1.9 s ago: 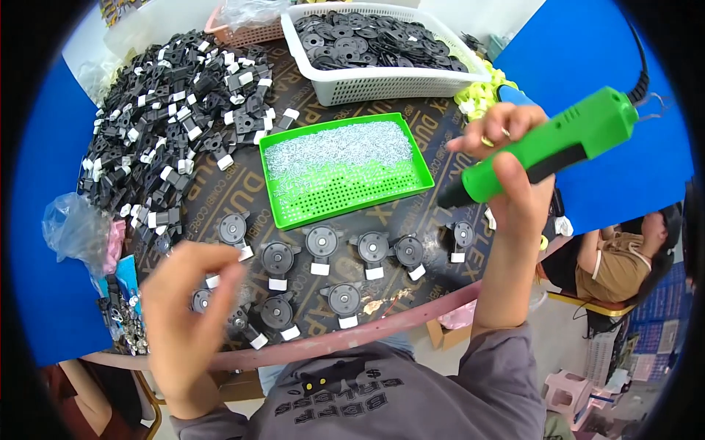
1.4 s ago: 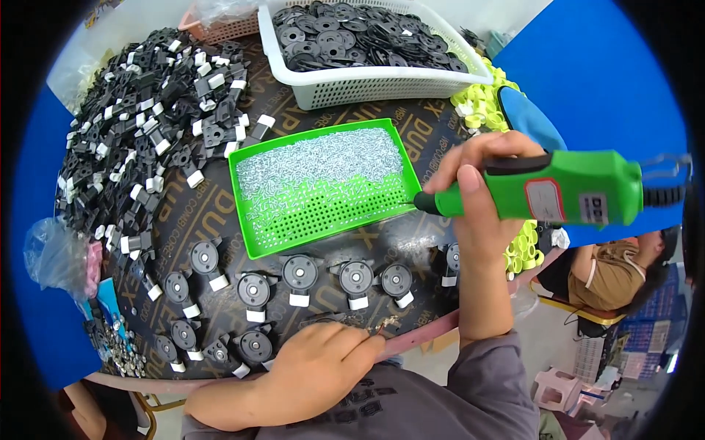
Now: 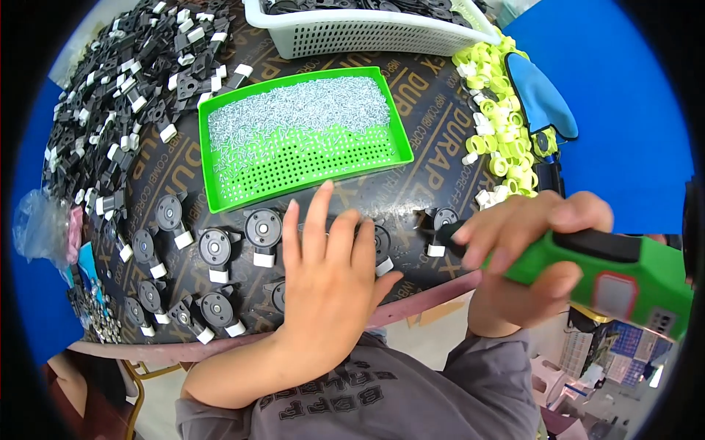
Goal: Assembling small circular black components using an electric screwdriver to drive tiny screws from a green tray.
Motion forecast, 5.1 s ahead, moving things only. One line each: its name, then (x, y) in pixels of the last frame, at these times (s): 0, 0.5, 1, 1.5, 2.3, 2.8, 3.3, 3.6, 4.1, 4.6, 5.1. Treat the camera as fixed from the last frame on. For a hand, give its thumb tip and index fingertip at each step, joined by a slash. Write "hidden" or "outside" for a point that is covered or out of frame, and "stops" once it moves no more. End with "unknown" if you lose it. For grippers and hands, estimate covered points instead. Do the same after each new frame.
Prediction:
green electric screwdriver: (584, 273) (542, 284) (538, 270) (549, 125) (584, 266) (534, 281) (531, 271) (528, 272) (572, 162) (509, 97) (588, 277)
left hand: (381, 279)/(364, 227) (376, 261)/(365, 226) (375, 260)/(364, 226) (388, 265)/(378, 218) (378, 260)/(370, 220) unknown
right hand: (565, 315)/(559, 208) (452, 317)/(480, 233) (411, 264)/(435, 251) (478, 86)/(482, 71) (552, 312)/(547, 229) (406, 296)/(431, 235) (408, 295)/(445, 231) (386, 298)/(412, 244) (531, 127)/(523, 113) (426, 77)/(440, 65) (559, 305)/(561, 233)

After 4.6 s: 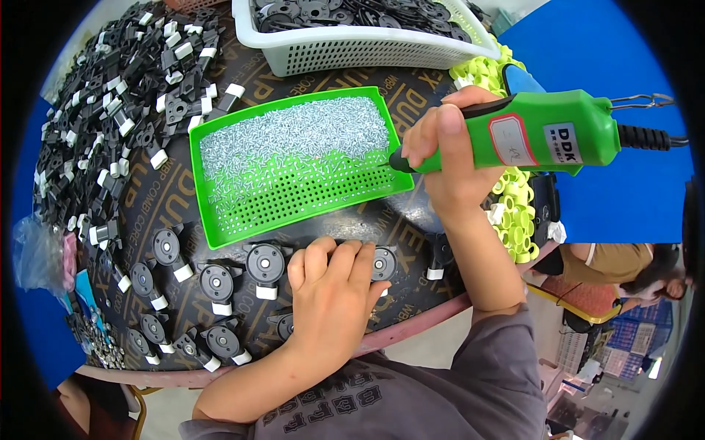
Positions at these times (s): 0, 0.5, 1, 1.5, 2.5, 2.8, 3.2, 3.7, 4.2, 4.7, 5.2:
green electric screwdriver: (515, 134) (578, 334) (529, 351) (524, 327) (514, 135) (591, 318) (517, 370) (493, 339) (558, 254) (503, 138) (541, 353)
right hand: (431, 110)/(446, 96) (550, 358)/(559, 292) (435, 356)/(472, 314) (410, 320)/(443, 291) (432, 108)/(444, 95) (598, 322)/(585, 266) (442, 404)/(468, 321) (370, 335)/(397, 292) (511, 233)/(515, 163) (426, 106)/(437, 94) (492, 367)/(508, 286)

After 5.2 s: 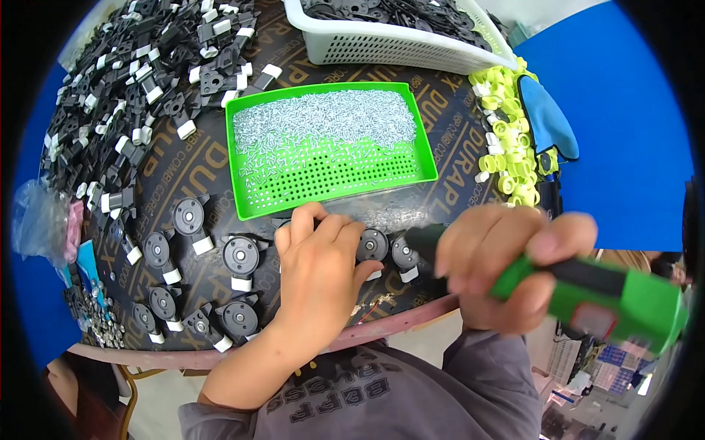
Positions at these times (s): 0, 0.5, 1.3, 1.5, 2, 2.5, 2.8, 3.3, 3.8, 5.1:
green electric screwdriver: (573, 291) (524, 294) (573, 304) (573, 300) (529, 295) (578, 272) (537, 161) (526, 160) (541, 320) (522, 131)
left hand: (367, 267)/(359, 228) (364, 266)/(358, 230) (372, 257)/(371, 246) (375, 259)/(372, 237) (363, 266)/(362, 226) (372, 268)/(367, 232) (375, 268)/(366, 226) (373, 269)/(363, 224) (371, 264)/(368, 219) (351, 280)/(343, 219)
right hand: (537, 305)/(542, 241) (396, 294)/(433, 239) (545, 357)/(554, 288) (545, 350)/(551, 284) (398, 307)/(429, 254) (525, 289)/(521, 226) (485, 130)/(489, 115) (461, 131)/(473, 118) (503, 348)/(521, 285) (458, 100)/(465, 94)

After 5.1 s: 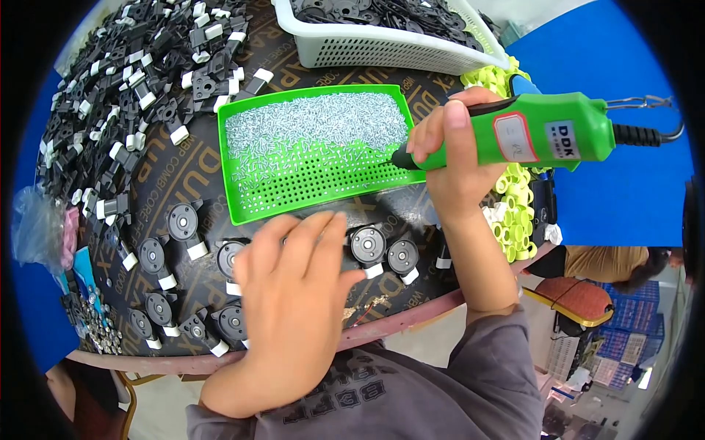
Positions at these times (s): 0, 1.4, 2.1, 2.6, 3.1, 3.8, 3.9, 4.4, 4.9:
green electric screwdriver: (512, 133) (584, 276) (565, 253) (562, 221) (533, 142) (567, 279) (559, 274) (551, 268) (579, 266)
left hand: (345, 283)/(336, 223) (441, 249)/(442, 218) (419, 254)/(417, 220) (421, 256)/(415, 227) (424, 262)/(413, 224) (414, 257)/(411, 224) (414, 256)/(412, 225) (416, 258)/(413, 225) (417, 247)/(424, 236)
right hand: (448, 103)/(455, 97) (562, 250)/(570, 233) (501, 242)/(515, 210) (494, 213)/(506, 185) (468, 116)/(476, 106) (511, 298)/(531, 249) (485, 293)/(511, 244) (472, 276)/(501, 233) (567, 290)/(563, 247)

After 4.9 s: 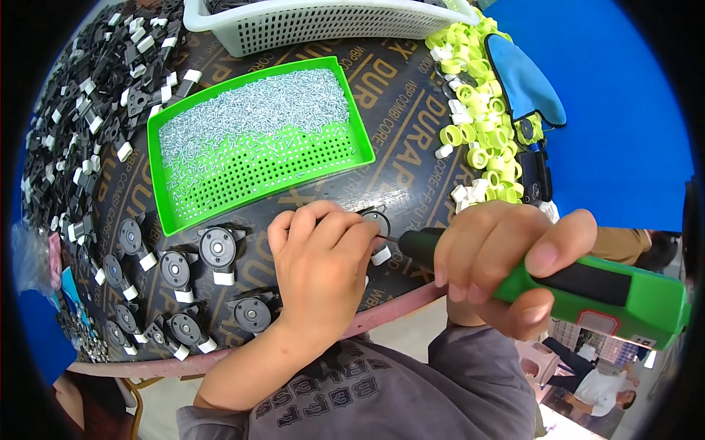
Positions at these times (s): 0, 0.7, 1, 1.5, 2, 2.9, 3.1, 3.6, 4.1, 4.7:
green electric screwdriver: (567, 288) (580, 290) (546, 287) (532, 249) (485, 84) (542, 305) (532, 304) (526, 304) (598, 259) (459, 98)
left hand: (368, 240)/(371, 228) (380, 244)/(380, 231) (371, 250)/(357, 210) (370, 245)/(359, 210) (378, 247)/(362, 206) (373, 246)/(363, 203) (372, 248)/(364, 203) (377, 246)/(363, 205) (346, 270)/(332, 224) (277, 326)/(262, 291)
right hand: (543, 326)/(543, 256) (576, 332)/(580, 271) (468, 312)/(487, 242) (392, 231)/(428, 194) (394, 64)/(406, 50) (452, 311)/(482, 255) (440, 299)/(469, 257) (440, 305)/(462, 276) (554, 272)/(571, 119) (359, 69)/(387, 43)

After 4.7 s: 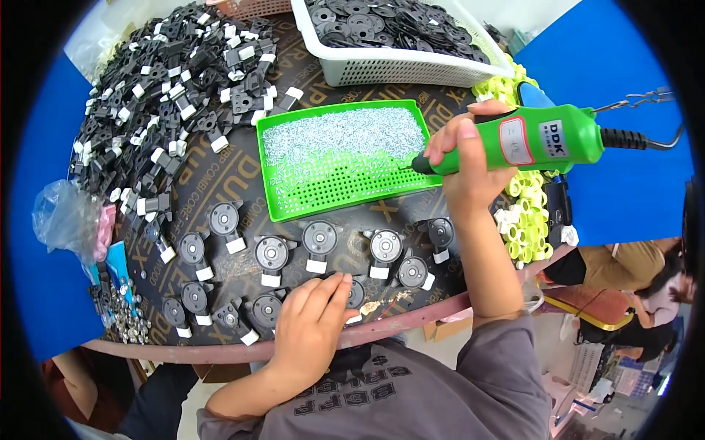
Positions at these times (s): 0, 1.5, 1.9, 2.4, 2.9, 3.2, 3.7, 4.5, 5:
green electric screwdriver: (513, 141) (493, 335) (499, 353) (490, 359) (475, 340) (471, 341) (532, 166) (500, 146) (538, 313)
left hand: (352, 316)/(349, 279) (376, 305)/(369, 266) (366, 307)/(365, 294) (368, 306)/(363, 294) (377, 305)/(366, 267) (378, 304)/(368, 267) (381, 309)/(364, 268) (376, 305)/(360, 266) (377, 302)/(362, 264)
right hand: (459, 118)/(474, 103) (447, 351)/(483, 310) (476, 392)/(517, 350) (459, 395)/(494, 350) (427, 350)/(463, 307) (402, 344)/(428, 310) (486, 139)/(503, 121) (438, 127)/(455, 111) (520, 323)/(541, 269)

